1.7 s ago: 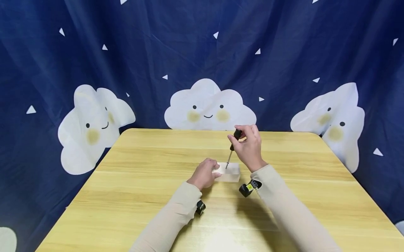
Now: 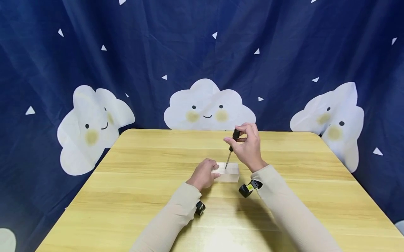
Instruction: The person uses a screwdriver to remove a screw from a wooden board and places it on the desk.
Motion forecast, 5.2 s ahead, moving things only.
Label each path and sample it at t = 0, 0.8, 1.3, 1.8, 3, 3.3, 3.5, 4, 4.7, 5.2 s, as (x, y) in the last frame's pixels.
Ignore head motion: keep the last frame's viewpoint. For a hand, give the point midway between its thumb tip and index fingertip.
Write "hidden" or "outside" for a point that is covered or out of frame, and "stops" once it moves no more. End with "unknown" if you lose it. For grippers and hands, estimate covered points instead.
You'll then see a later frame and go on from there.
black-handled screwdriver: (232, 146) (229, 145) (231, 145) (234, 142) (242, 145) (244, 147) (245, 148) (248, 148) (248, 151) (249, 155)
small dark screw: (226, 167) (225, 166) (226, 166) (226, 165) (226, 165) (227, 163) (228, 164) (227, 162) (210, 161) (203, 164)
left hand: (218, 173) (218, 173) (218, 173) (218, 172) (227, 162) (227, 164) (228, 165) (226, 164) (209, 160) (202, 164)
right hand: (230, 134) (229, 132) (232, 131) (235, 128) (242, 133) (245, 136) (246, 136) (249, 136) (249, 145) (248, 155)

